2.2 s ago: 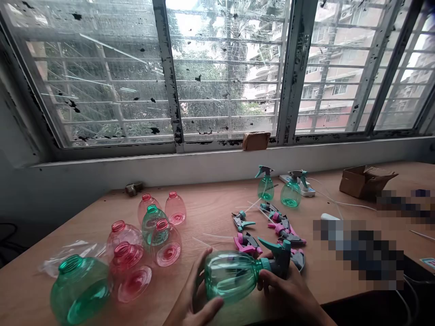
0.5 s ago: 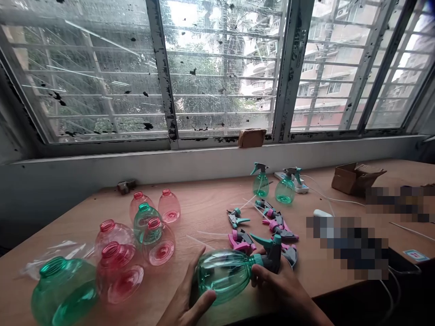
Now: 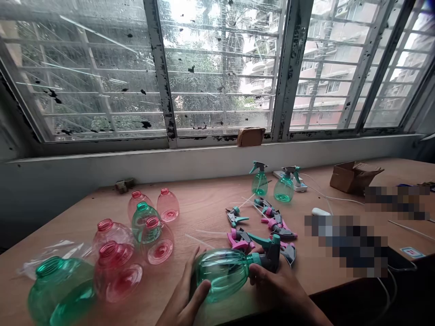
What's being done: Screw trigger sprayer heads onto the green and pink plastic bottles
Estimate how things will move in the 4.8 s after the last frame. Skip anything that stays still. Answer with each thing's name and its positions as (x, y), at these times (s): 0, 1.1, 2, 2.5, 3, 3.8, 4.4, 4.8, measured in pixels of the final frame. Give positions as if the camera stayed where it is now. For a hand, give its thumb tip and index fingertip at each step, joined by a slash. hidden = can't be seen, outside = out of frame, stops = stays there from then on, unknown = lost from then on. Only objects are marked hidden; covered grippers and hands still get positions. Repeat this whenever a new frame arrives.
left hand: (207, 280)/(201, 247) (204, 282)/(205, 251) (205, 288)/(202, 247) (209, 294)/(201, 249) (213, 299)/(201, 247) (208, 288)/(205, 249) (206, 281)/(204, 250) (205, 289)/(203, 247)

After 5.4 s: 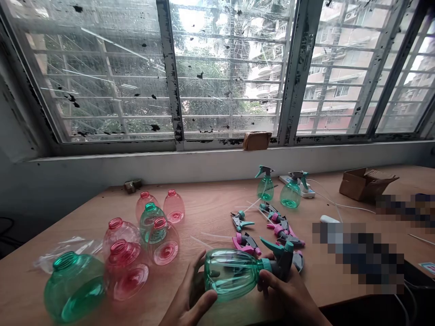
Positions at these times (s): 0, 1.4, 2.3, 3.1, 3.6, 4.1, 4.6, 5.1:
left hand: (210, 290)/(208, 250) (219, 317)/(210, 253) (222, 311)/(213, 256) (220, 318)/(210, 253) (220, 309)/(210, 259) (211, 293)/(210, 254) (219, 310)/(208, 251) (219, 310)/(216, 257)

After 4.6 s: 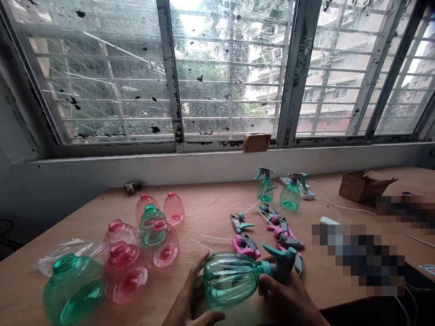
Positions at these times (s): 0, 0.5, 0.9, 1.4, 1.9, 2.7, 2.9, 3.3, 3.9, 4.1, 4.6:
left hand: (219, 312)/(208, 253) (219, 312)/(216, 259) (221, 316)/(208, 251) (219, 319)/(210, 255) (223, 323)/(208, 255) (219, 320)/(210, 255) (219, 315)/(208, 252) (219, 320)/(207, 253) (218, 318)/(205, 252) (222, 324)/(213, 255) (222, 322)/(206, 254)

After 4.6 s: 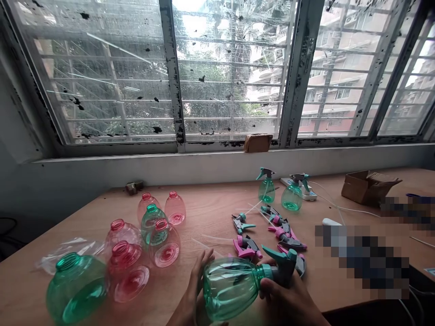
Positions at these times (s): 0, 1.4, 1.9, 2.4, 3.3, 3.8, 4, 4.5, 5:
green plastic bottle with grey and teal trigger sprayer: (237, 287) (239, 287) (241, 281) stops
left hand: (224, 323)/(207, 255) outside/(211, 257) (218, 307)/(212, 253) (219, 319)/(209, 253) (211, 303)/(209, 253) (216, 310)/(210, 254) (220, 311)/(209, 254) (215, 304)/(210, 256) (219, 308)/(212, 256)

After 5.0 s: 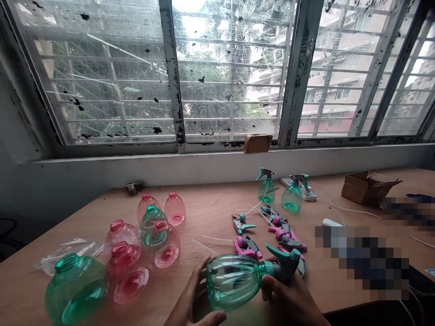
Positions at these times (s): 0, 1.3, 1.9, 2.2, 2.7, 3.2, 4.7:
left hand: (219, 309)/(212, 257) (218, 317)/(214, 257) (220, 322)/(214, 257) (210, 310)/(213, 254) (211, 312)/(211, 256) (208, 299)/(208, 255) (218, 318)/(211, 257)

